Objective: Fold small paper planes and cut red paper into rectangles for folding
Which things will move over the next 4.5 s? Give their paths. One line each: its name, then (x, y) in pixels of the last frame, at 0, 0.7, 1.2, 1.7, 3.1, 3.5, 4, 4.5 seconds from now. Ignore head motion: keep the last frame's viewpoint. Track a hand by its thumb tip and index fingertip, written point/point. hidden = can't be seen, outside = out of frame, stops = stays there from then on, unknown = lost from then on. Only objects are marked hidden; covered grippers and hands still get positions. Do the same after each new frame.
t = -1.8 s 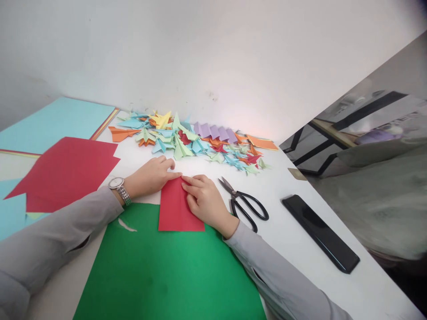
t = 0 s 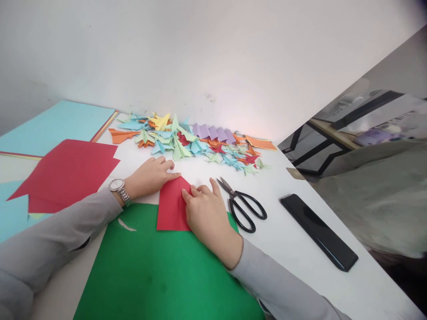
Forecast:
left hand: (170, 175)/(178, 175) (185, 194)/(191, 192) (186, 196)/(188, 186) (189, 196)/(186, 186) (181, 192)/(182, 177) (179, 189)/(176, 173) (172, 177)/(169, 167) (175, 181)/(175, 164)
right hand: (187, 200)/(182, 193) (186, 202)/(187, 197) (189, 189)/(189, 188) (192, 192)/(191, 193) (186, 187)/(185, 179) (192, 186)/(191, 190) (191, 185)/(186, 176) (213, 169)/(213, 166)

